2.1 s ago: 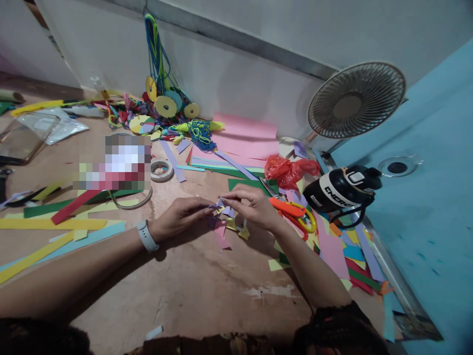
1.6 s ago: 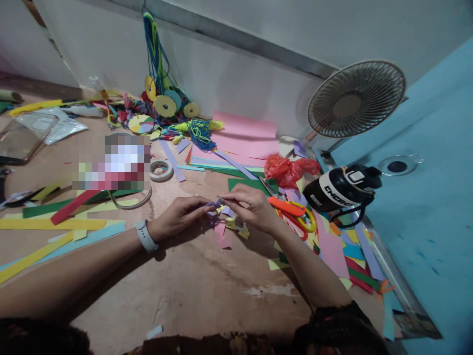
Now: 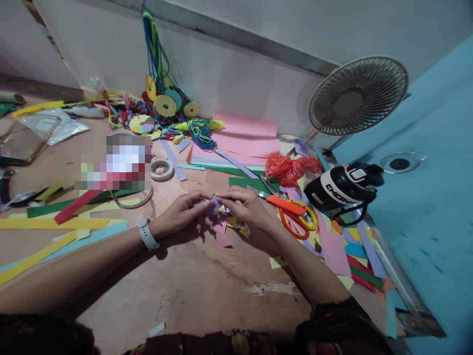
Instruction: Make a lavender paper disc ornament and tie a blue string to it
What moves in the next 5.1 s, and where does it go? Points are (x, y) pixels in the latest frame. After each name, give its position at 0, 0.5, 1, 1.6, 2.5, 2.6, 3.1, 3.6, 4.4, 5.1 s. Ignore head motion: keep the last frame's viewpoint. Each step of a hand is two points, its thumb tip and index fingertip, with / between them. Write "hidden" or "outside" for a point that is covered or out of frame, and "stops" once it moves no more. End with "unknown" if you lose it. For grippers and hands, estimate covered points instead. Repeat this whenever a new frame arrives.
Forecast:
lavender paper strip: (214, 202) (216, 197) (212, 198) (208, 205) (207, 207) (206, 206) (201, 193) (206, 194) (207, 203) (206, 203)
small lavender paper piece: hidden hidden hidden hidden hidden hidden (228, 209) (228, 203) (228, 193) (224, 195)
left hand: (214, 202)/(216, 204) (208, 196)/(214, 195) (209, 201)/(214, 191) (212, 209)/(214, 196) (214, 209)/(213, 212) (214, 209)/(215, 208) (202, 188)/(201, 186) (208, 198)/(211, 194) (213, 209)/(216, 204) (213, 209)/(216, 204)
right hand: (220, 201)/(213, 198) (226, 191)/(220, 189) (225, 193)/(218, 189) (221, 197)/(214, 194) (219, 202)/(212, 193) (218, 202)/(212, 193) (228, 213)/(231, 207) (237, 201)/(229, 202) (231, 194)/(224, 190) (226, 198)/(224, 197)

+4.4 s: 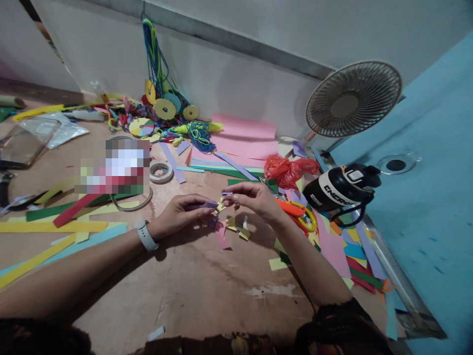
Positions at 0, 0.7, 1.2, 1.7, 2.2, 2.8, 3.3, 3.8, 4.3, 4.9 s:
small lavender paper piece: (227, 195) (223, 197) (224, 197) (223, 197) (225, 196) (225, 198) (223, 195) (224, 198) (223, 199) (220, 202)
right hand: (229, 196)/(223, 193) (225, 200)/(223, 199) (226, 196)/(225, 197) (225, 200)/(223, 196) (225, 194)/(228, 201) (223, 196)/(221, 190) (227, 198)/(222, 193) (227, 198)/(223, 201) (225, 203)/(219, 196) (225, 208)/(215, 202)

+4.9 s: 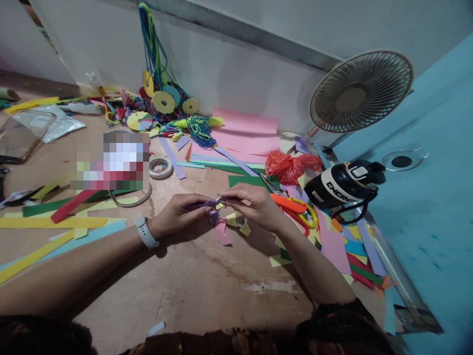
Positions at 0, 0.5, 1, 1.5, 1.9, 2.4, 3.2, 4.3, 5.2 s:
left hand: (211, 210)/(216, 205) (210, 209)/(217, 204) (211, 212)/(219, 208) (211, 213)/(219, 209) (211, 211)/(219, 206) (210, 209)/(217, 204) (210, 209)/(218, 205) (211, 209)/(217, 205) (215, 212)/(216, 216)

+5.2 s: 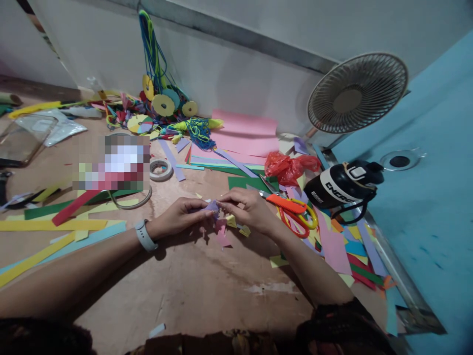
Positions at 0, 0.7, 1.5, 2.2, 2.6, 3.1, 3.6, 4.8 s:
lavender paper strip: (211, 207) (210, 208) (199, 191) (201, 199) (198, 195) (203, 195) (206, 206) (204, 202)
small lavender paper piece: hidden hidden (216, 210) (217, 208) (215, 198) (222, 189) (224, 196) hidden
left hand: (215, 213)/(216, 217) (215, 213)/(214, 221) (208, 198)/(205, 197) (214, 208)/(209, 201) (212, 205)/(208, 200) (209, 202)/(212, 199) (212, 213)/(213, 211) (213, 210)/(213, 204)
right hand: (221, 205)/(216, 206) (217, 207)/(213, 209) (220, 204)/(221, 206) (216, 204)/(218, 207) (216, 200)/(217, 201) (224, 189)/(228, 190) (226, 199)/(225, 199) (221, 206)/(222, 209)

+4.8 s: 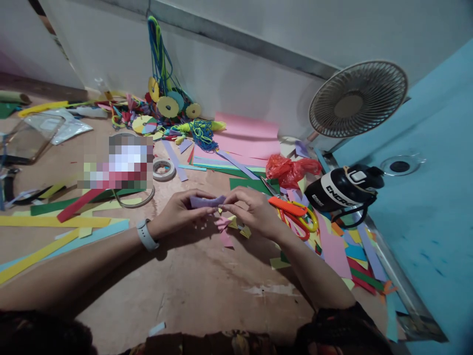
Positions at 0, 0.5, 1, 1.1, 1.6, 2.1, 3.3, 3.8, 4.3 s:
lavender paper strip: (207, 202) (205, 195) (204, 195) (204, 195) (204, 195) (204, 196) (206, 197) (204, 196) (189, 182)
small lavender paper piece: hidden (238, 193) (228, 196) (227, 196) hidden hidden hidden hidden hidden
left hand: (215, 211)/(215, 205) (210, 196)/(213, 201) (209, 198)/(210, 198) (208, 198)/(210, 197) (207, 199)/(209, 199) (209, 200)/(211, 200) (209, 200)/(211, 204) (210, 200)/(212, 201) (202, 184)/(199, 190)
right hand: (223, 206)/(224, 209) (238, 186)/(240, 189) (230, 200)/(226, 197) (230, 200)/(224, 198) (230, 201)/(223, 199) (229, 201)/(223, 201) (225, 201)/(222, 202) (225, 200)/(220, 200) (214, 202)/(215, 205)

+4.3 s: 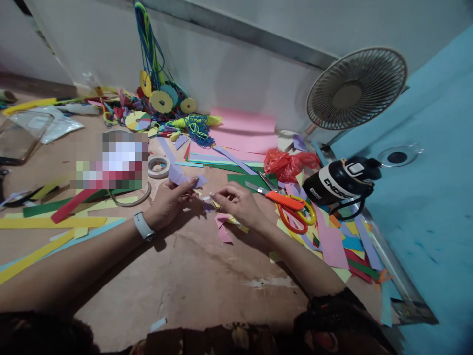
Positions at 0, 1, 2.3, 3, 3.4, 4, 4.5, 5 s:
lavender paper strip: (185, 178) (195, 190) (203, 208) (195, 195) (195, 197) (195, 189) stops
small lavender paper piece: hidden (215, 194) hidden (214, 194) (215, 193) (226, 190) (222, 195) (220, 197)
left hand: (199, 181)/(196, 187) (207, 193)/(212, 194) (212, 217)/(219, 213) (210, 202)/(215, 200) (213, 205)/(215, 202) (210, 194)/(211, 195) (212, 191)/(213, 193) (210, 194)/(211, 197)
right hand: (211, 199)/(213, 201) (219, 197)/(222, 199) (225, 203)/(226, 204) (217, 198)/(215, 194) (215, 194)/(215, 195) (225, 193)/(225, 190) (224, 202)/(222, 196) (222, 203)/(219, 198)

